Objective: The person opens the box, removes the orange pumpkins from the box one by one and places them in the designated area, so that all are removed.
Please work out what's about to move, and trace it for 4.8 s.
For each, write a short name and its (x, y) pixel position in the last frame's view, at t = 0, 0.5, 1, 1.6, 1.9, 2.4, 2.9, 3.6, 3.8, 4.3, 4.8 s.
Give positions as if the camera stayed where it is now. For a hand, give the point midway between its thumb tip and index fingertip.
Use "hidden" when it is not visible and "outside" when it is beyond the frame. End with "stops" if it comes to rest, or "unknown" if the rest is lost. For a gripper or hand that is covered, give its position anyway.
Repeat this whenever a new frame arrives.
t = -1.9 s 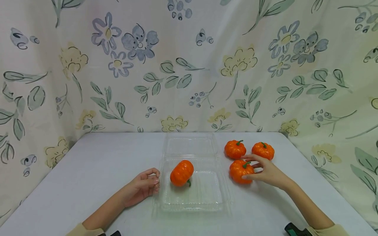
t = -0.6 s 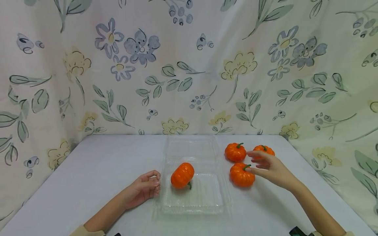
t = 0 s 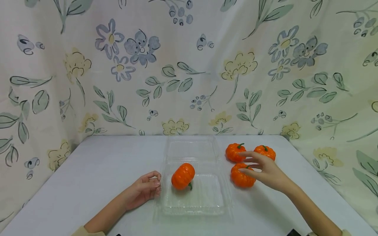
small orange pumpkin: (183, 176) (183, 176) (183, 176) (183, 176) (183, 176) (183, 176) (182, 177) (185, 176) (186, 176) (191, 178) (194, 178)
right hand: (240, 164) (229, 163) (216, 164) (199, 168) (191, 171) (183, 174) (180, 176) (184, 175) (185, 174) (188, 173) (191, 172)

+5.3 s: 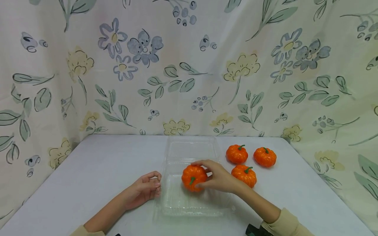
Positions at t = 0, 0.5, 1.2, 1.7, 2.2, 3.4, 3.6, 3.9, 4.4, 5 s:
small orange pumpkin: (194, 178) (193, 178) (198, 176) (206, 177) (212, 177) (232, 174) (235, 174) (237, 176) (244, 174) (251, 173)
right hand: (193, 176) (192, 178) (197, 175) (206, 176) (215, 176) (234, 174) (237, 175) (240, 175) (246, 173) (254, 171)

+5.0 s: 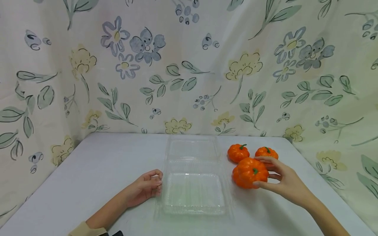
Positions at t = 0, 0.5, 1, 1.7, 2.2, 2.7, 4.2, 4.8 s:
small orange pumpkin: (252, 172) (257, 171) (264, 166) (268, 163) (272, 164) (276, 165) (278, 172) (278, 176)
right hand: (256, 171) (260, 168) (267, 164) (272, 162) (275, 161) (279, 162) (281, 170) (281, 173)

